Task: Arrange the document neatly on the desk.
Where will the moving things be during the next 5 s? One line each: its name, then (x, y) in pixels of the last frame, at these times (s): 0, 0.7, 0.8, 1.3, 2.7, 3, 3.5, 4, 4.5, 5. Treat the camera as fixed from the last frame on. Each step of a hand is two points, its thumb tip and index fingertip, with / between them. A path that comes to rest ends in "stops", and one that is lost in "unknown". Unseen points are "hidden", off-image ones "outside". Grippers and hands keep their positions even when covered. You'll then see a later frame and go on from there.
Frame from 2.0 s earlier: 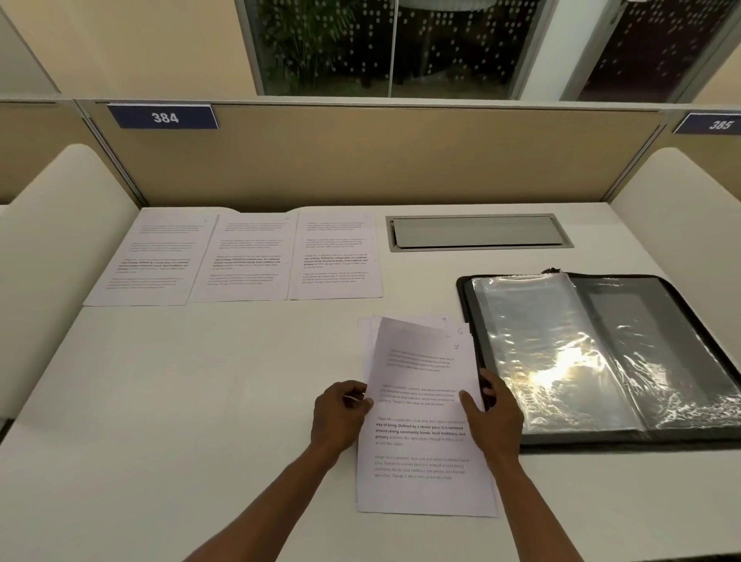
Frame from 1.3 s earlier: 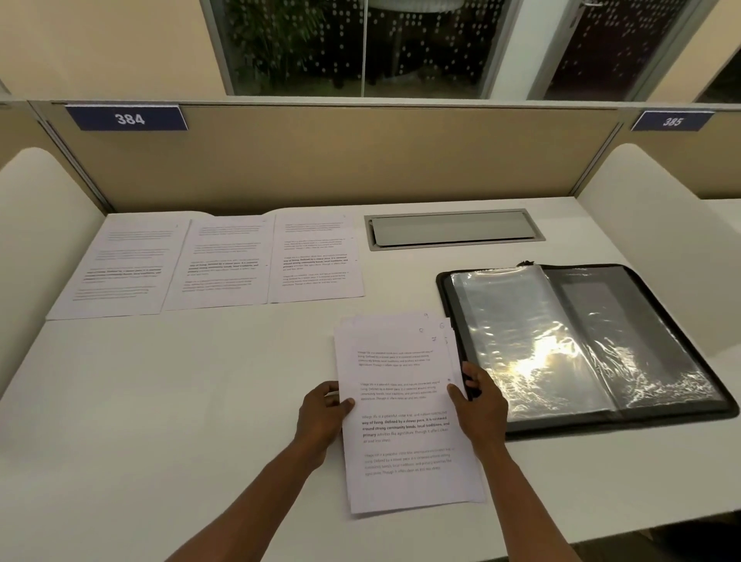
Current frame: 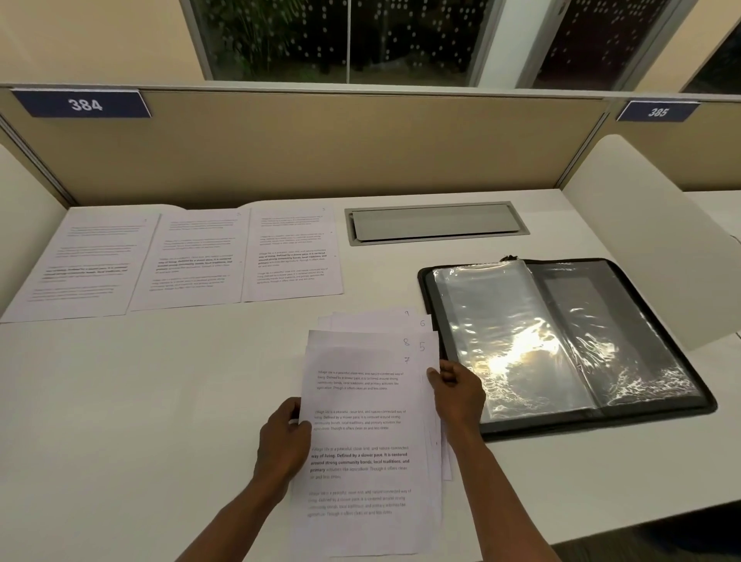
printed sheet numbered 4: hidden (418, 426) (419, 425) (424, 408) (387, 248) (381, 245) stops
printed sheet numbered 7: (364, 447) (381, 446) (374, 448) (370, 445) (391, 345) stops
left hand: (303, 426)/(317, 406) (333, 416)/(323, 408) (328, 416)/(317, 405) (327, 416)/(320, 396) (366, 247)/(345, 238) (365, 259)/(347, 240) (368, 267)/(355, 256) (367, 271)/(355, 258) (372, 265)/(357, 253) (394, 271)/(376, 260)
right hand: (431, 371)/(437, 363) (449, 361)/(446, 368) (453, 361)/(451, 365) (457, 350)/(454, 338) (423, 246)/(423, 232) (416, 243)/(418, 232) (415, 256)/(422, 242) (435, 257)/(431, 252) (432, 263)/(432, 255) (429, 273)/(428, 263)

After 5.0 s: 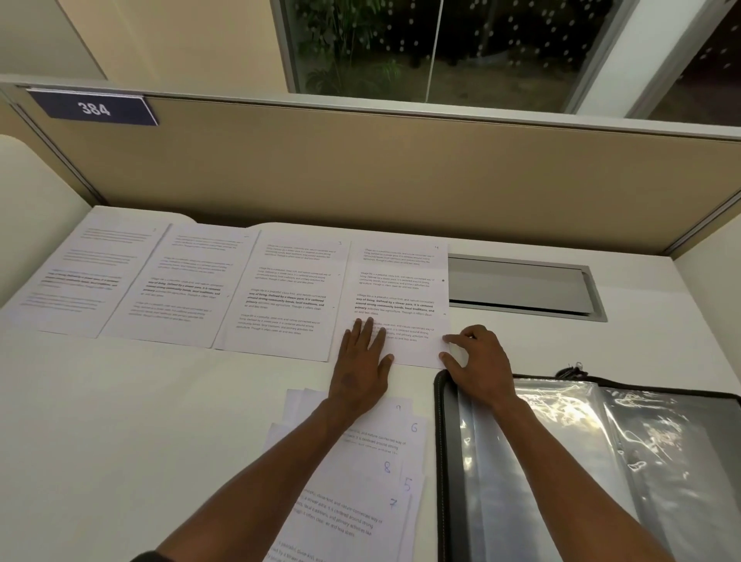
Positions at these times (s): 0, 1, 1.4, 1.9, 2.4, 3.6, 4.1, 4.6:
printed sheet numbered 5: hidden hidden hidden hidden hidden outside (303, 561) (60, 514)
printed sheet numbered 7: (336, 504) (336, 504) (336, 504) outside outside outside outside (336, 537)
left hand: (391, 350)/(379, 325) (384, 350)/(375, 327) (381, 363)/(373, 333) (272, 478)/(252, 452) (258, 509)/(259, 491) (217, 513)/(237, 497) (243, 505)/(227, 476) outside/(5, 465)
right hand: (444, 355)/(447, 340) (437, 364)/(449, 335) (441, 365)/(447, 342) (380, 528)/(395, 493) outside/(384, 543) (421, 534)/(421, 534) outside/(339, 527) outside

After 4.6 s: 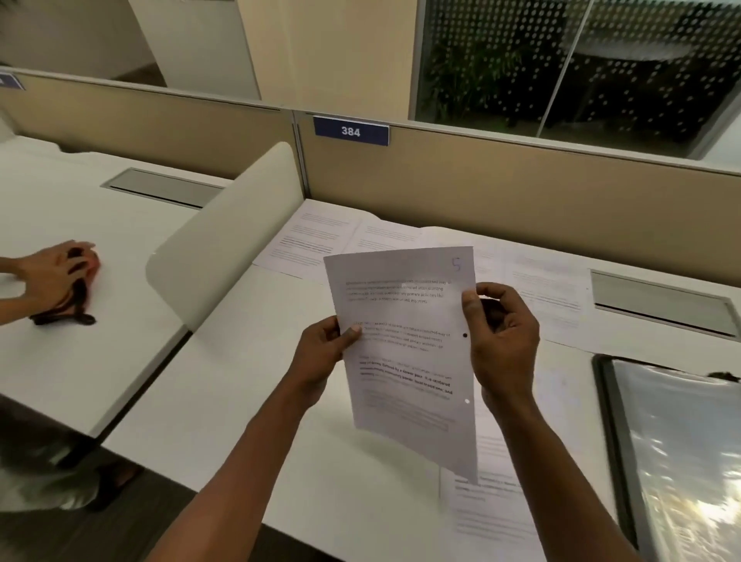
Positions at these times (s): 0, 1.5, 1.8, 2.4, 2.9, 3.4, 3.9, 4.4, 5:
printed sheet numbered 5: (409, 348) (252, 330) (249, 326) (253, 325) (248, 321) stops
printed sheet numbered 6: hidden hidden hidden hidden hidden hidden (509, 437) (528, 444) (586, 468)
printed sheet numbered 7: (504, 475) (504, 475) (504, 475) (504, 475) (504, 475) (489, 473) (486, 492) (453, 474) (491, 491)
left hand: (358, 327)/(362, 320) (247, 317)/(240, 302) (246, 314)/(238, 298) (250, 311)/(241, 296) (361, 371)/(364, 355) (451, 406)/(443, 380) (449, 404)/(452, 398) (423, 391)/(425, 379) (451, 403)/(455, 391)
right hand: (467, 291)/(468, 293) (272, 342)/(288, 320) (271, 343)/(287, 317) (276, 341)/(290, 315) (460, 404)/(488, 389) (504, 452)/(557, 441) (532, 449)/(541, 447) (542, 444)/(577, 438) (651, 481)/(651, 483)

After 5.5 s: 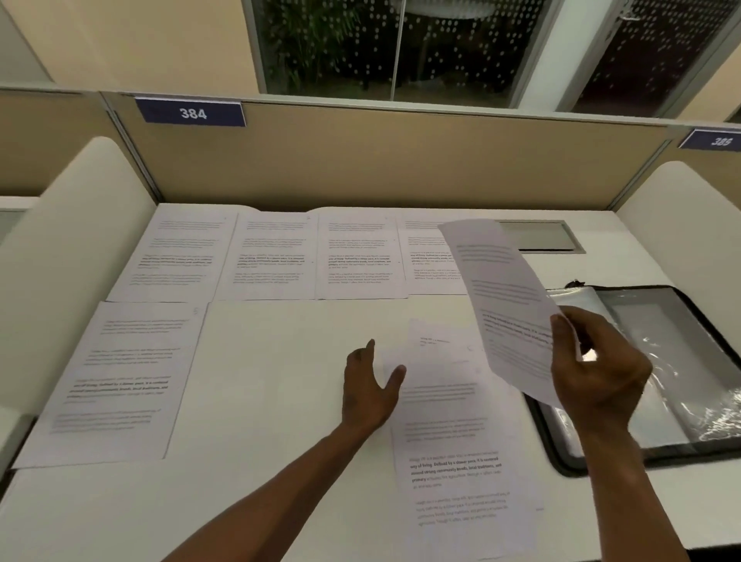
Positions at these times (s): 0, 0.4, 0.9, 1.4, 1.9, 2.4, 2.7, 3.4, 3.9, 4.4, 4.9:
printed sheet numbered 6: (507, 307) (346, 309) (259, 368) (245, 372) stops
printed sheet numbered 7: (457, 452) (457, 452) (457, 452) (457, 452) (457, 452) (457, 452) (457, 452) (463, 446) (505, 426) (397, 361) (357, 362)
left hand: (397, 364)/(364, 338) (285, 332)/(280, 311) (212, 371)/(201, 341) (200, 380)/(177, 363) (203, 381)/(182, 366) (262, 405)/(249, 379) (362, 448)/(360, 417) (423, 436)/(411, 400) (433, 432)/(417, 398) (346, 361)/(338, 341) (328, 370)/(300, 341)
right hand: (555, 317)/(554, 311) (392, 304)/(392, 303) (304, 347)/(308, 346) (283, 368)/(304, 345) (261, 391)/(281, 361) (350, 378)/(368, 360) (452, 402)/(491, 391) (506, 411)/(518, 397) (549, 385)/(549, 384) (437, 318)/(440, 315) (402, 346)/(406, 324)

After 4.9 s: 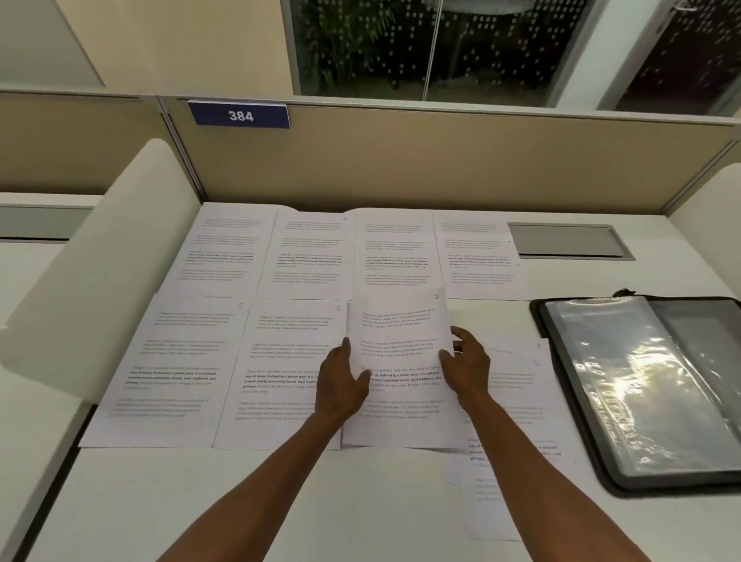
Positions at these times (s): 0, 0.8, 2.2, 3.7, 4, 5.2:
printed sheet numbered 7: (399, 366) (400, 370) (374, 367) stops
printed sheet numbered 8: (519, 435) (519, 435) (509, 435) (526, 397) (517, 381) (525, 335)
printed sheet numbered 9: hidden hidden hidden (541, 374) (608, 329) (541, 414)
left hand: (370, 372)/(342, 342) (378, 379)/(361, 349) (461, 454)/(455, 422) (527, 477)/(506, 423) (522, 450)/(502, 402) (463, 385)/(481, 384)
right hand: (444, 352)/(449, 330) (441, 355)/(448, 332) (540, 423)/(573, 415) (572, 324)/(570, 339) (647, 288)/(640, 297) (589, 352)/(577, 348)

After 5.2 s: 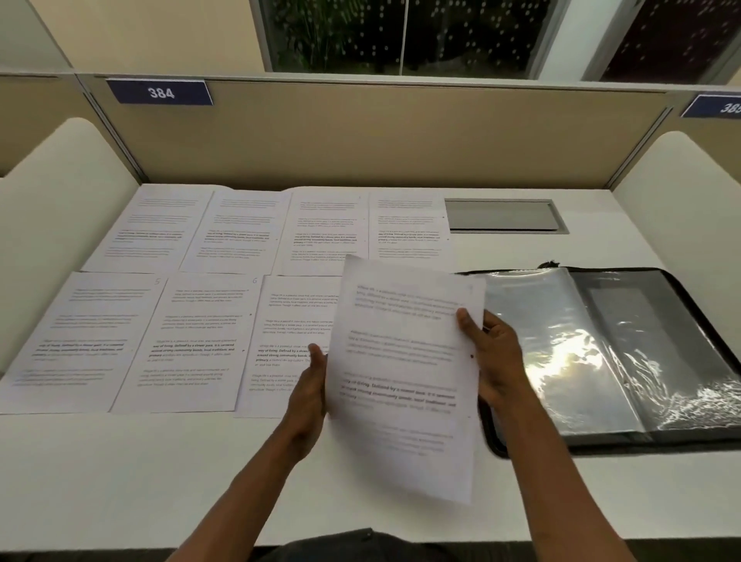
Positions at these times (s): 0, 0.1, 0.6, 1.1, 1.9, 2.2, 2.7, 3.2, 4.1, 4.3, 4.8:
printed sheet numbered 9: (405, 373) (397, 391) (386, 409) (441, 349) (518, 234) stops
left hand: (321, 343)/(354, 346) (334, 364)/(349, 360) (340, 382)/(340, 362) (409, 351)/(381, 302) (487, 250)/(477, 231) (485, 245)/(474, 228) (496, 251)/(482, 234) (504, 264)/(489, 249) stops
right hand: (458, 313)/(452, 310) (447, 330)/(443, 327) (430, 405)/(432, 391) (492, 363)/(493, 352) (554, 243)/(557, 234) (542, 238)/(545, 231) (553, 262)/(567, 250) (546, 264)/(556, 256) (554, 260)/(557, 259) stops

